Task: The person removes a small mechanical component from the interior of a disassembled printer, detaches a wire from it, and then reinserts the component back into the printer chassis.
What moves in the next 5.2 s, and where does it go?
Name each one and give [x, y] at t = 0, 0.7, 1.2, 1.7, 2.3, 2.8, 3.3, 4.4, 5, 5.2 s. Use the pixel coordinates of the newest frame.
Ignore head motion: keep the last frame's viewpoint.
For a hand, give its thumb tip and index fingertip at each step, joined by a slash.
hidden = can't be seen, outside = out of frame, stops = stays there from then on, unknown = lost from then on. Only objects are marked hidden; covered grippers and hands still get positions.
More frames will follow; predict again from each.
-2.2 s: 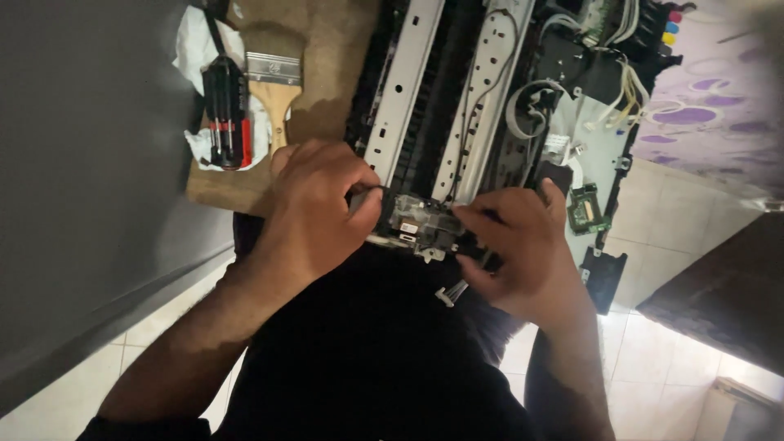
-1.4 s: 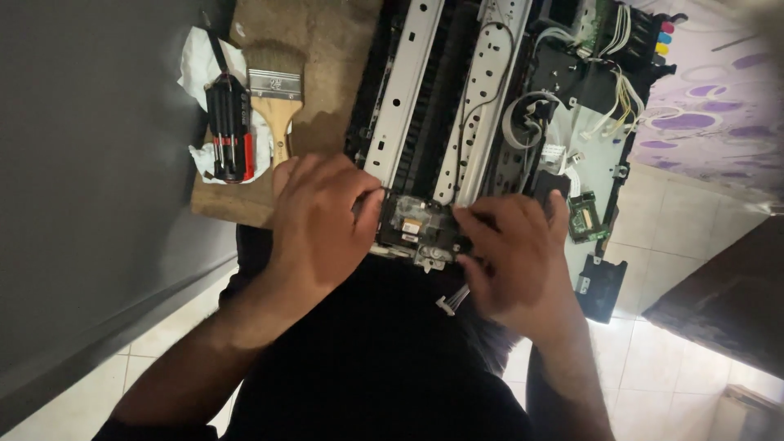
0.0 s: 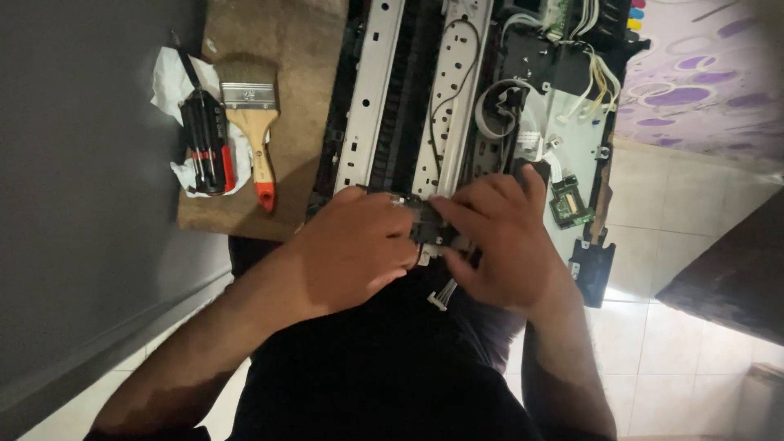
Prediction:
black plastic carriage assembly with orange label: [425, 223] [393, 235] [392, 233] [407, 233] [423, 227] [449, 210] [493, 214] [625, 44] [543, 95] [534, 86]
thin black belt loop: [446, 103] [446, 103] [446, 103] [446, 103] [446, 103] [451, 98] [438, 149] [434, 232] [454, 177] [453, 163]
left hand: [398, 273]/[403, 264] [329, 211]/[343, 206] [349, 218]/[356, 201] [370, 225]/[385, 193] [390, 231]/[397, 186] [380, 219]/[395, 193] [433, 319]/[448, 281] [429, 299]/[404, 293] [378, 145]/[465, 182] [474, 182]/[460, 149]
right hand: [448, 251]/[434, 206] [439, 268]/[429, 219] [436, 262]/[431, 219] [437, 261]/[443, 217] [444, 254]/[450, 216] [467, 267]/[472, 213] [478, 314]/[482, 239] [566, 247]/[617, 125] [512, 207]/[548, 142] [506, 183]/[542, 132]

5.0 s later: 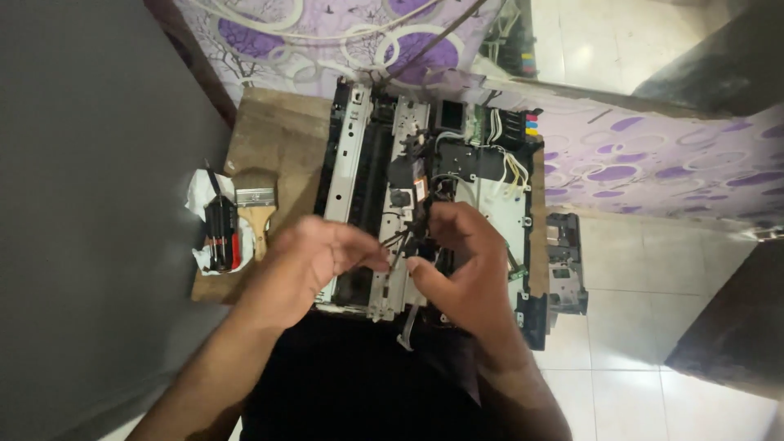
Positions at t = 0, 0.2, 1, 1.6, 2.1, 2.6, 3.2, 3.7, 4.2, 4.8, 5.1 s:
black plastic carriage assembly with orange label: [416, 190] [420, 184] [384, 174] [373, 184] [354, 178] [376, 184] [382, 177] [398, 167] [429, 157] [456, 145] [445, 128]
thin black belt loop: [392, 243] [396, 231] [364, 214] [355, 219] hidden hidden [330, 216] [305, 201] [356, 218] [369, 216] [379, 189]
left hand: [316, 221]/[381, 241] [388, 242]/[382, 223] [348, 211]/[371, 199] [335, 219]/[362, 210] [347, 212]/[333, 230] [338, 206]/[335, 229] [353, 216]/[349, 224] [303, 218]/[320, 204] [305, 179]/[375, 192] [283, 197]/[359, 200] [362, 215]/[411, 198]
right hand: [407, 254]/[429, 216] [410, 241]/[432, 210] [373, 223]/[397, 189] [367, 231]/[391, 199] [339, 235]/[369, 200] [378, 225]/[367, 210] [401, 215]/[398, 211] [410, 206]/[409, 203] [432, 200]/[431, 197] [450, 189]/[454, 191] [442, 179]/[443, 183]

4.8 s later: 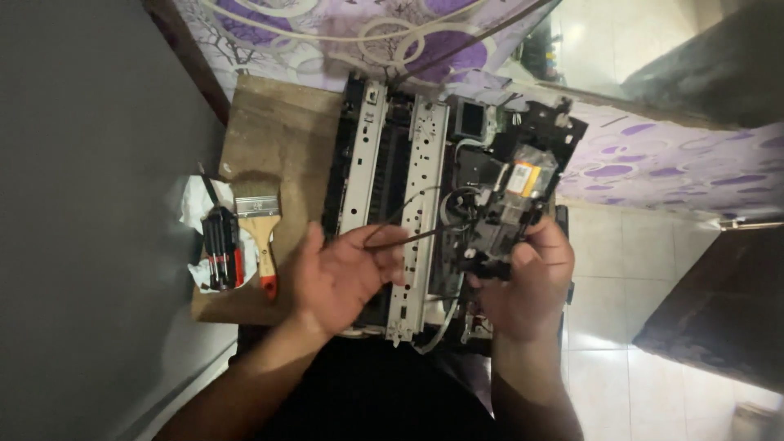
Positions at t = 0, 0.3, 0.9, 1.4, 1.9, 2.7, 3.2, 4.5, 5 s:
black plastic carriage assembly with orange label: [522, 187] [502, 160] [472, 182] [463, 200] [461, 200] [459, 211] [451, 210] [461, 198] [433, 194]
thin black belt loop: [398, 241] [416, 219] [375, 239] [387, 228] [323, 182] [333, 170] [327, 227] [358, 242] [320, 227]
left hand: [305, 224]/[390, 227] [412, 264]/[456, 234] [420, 217]/[447, 205] [425, 210]/[442, 205] [434, 225]/[441, 219] [424, 233]/[431, 224] [402, 205]/[424, 205] [439, 244]/[428, 209] [388, 220]/[402, 212]
right hand: [518, 241]/[512, 235] [498, 220]/[493, 219] [473, 230]/[470, 228] [460, 246]/[469, 241] [442, 252]/[457, 246] [443, 250]/[451, 266] [440, 243]/[449, 257] [441, 238]/[447, 255] [457, 258]/[454, 232]

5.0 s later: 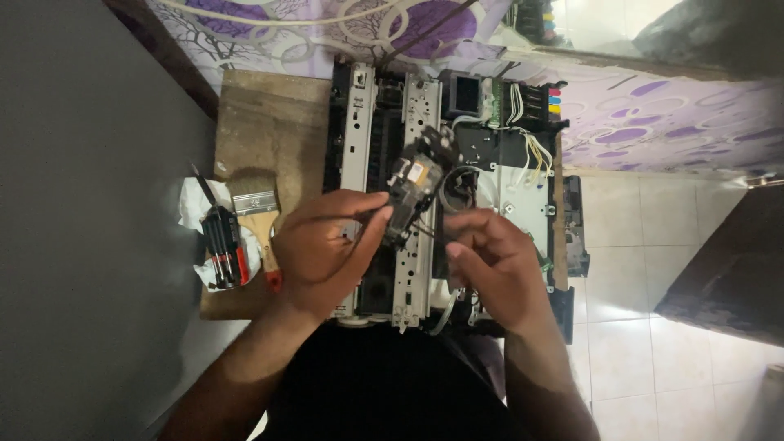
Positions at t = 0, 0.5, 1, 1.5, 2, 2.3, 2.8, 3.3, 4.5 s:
black plastic carriage assembly with orange label: [416, 184] [422, 224] [411, 242] [415, 220] [406, 230] [407, 231] [418, 217] [423, 195] [427, 216]
thin black belt loop: [306, 227] [348, 270] [371, 255] [457, 219] [413, 222] [414, 228] [438, 229] [431, 229] [421, 248]
left hand: [372, 215]/[387, 205] [395, 225]/[397, 220] [412, 239]/[417, 228] [401, 221]/[404, 226] [403, 218]/[402, 227] [406, 225]/[393, 244] [397, 218]/[412, 211] [397, 212]/[413, 198] [404, 222]/[420, 210]
right hand: [450, 246]/[446, 219] [425, 278]/[419, 267] [405, 264]/[403, 263] [485, 227]/[479, 231] [455, 276]/[455, 264] [428, 258]/[432, 258] [461, 230]/[461, 222] [449, 216]/[444, 212] [436, 254]/[435, 273]

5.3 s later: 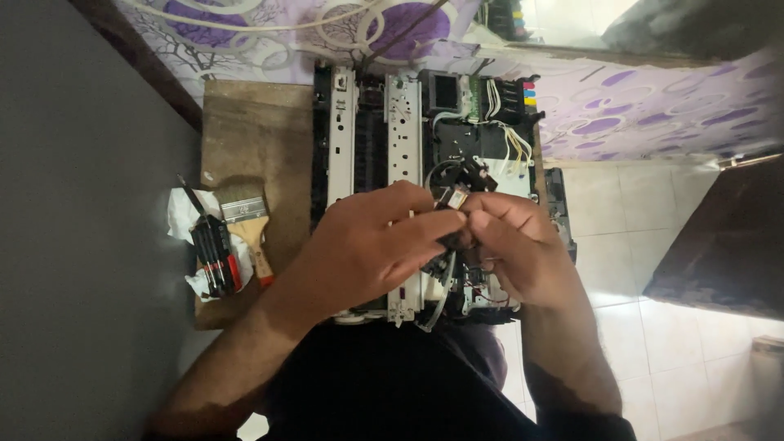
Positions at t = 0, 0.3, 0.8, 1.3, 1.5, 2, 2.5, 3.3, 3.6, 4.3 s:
black plastic carriage assembly with orange label: [458, 196] [467, 260] [449, 259] [441, 261] [426, 259] [400, 233] [384, 240] [419, 191] [419, 192] [427, 198]
thin black belt loop: [458, 228] [455, 238] [438, 231] [412, 222] [400, 214] [366, 181] [350, 176] [367, 244] [338, 272] [351, 268]
left hand: [442, 242]/[451, 218] [445, 244]/[443, 245] [432, 226]/[422, 229] [398, 201]/[389, 209] [391, 190]/[389, 185] [361, 166]/[384, 190] [348, 159]/[383, 200] [344, 225]/[358, 182] [382, 272]/[383, 221] [383, 233]/[383, 205]
right hand: [474, 215]/[464, 242] [472, 235]/[465, 256] [464, 230]/[461, 253] [460, 263]/[447, 261] [438, 274]/[437, 274] [399, 283]/[404, 240] [379, 277]/[379, 218] [410, 247]/[412, 239] [407, 247]/[408, 236] [396, 257]/[394, 241]

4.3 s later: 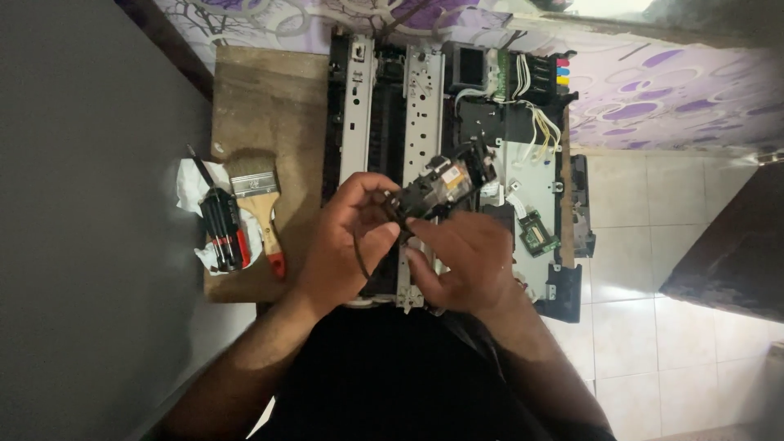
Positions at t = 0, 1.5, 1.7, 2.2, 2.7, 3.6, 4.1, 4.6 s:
thin black belt loop: [360, 255] [344, 255] [351, 267] [406, 242] [394, 250] [423, 254] [371, 252] [346, 237]
left hand: [395, 220]/[397, 189] [395, 226]/[398, 197] [395, 221]/[399, 196] [396, 223]/[402, 201] [393, 227]/[392, 200] [431, 282]/[399, 191] [337, 275]/[397, 206] [290, 218]/[407, 199]
right hand: [408, 245]/[406, 228] [427, 227]/[417, 220] [428, 227]/[419, 220] [436, 221]/[426, 220] [438, 223]/[458, 188] [450, 217]/[495, 178] [446, 230]/[487, 186] [461, 224]/[486, 194]

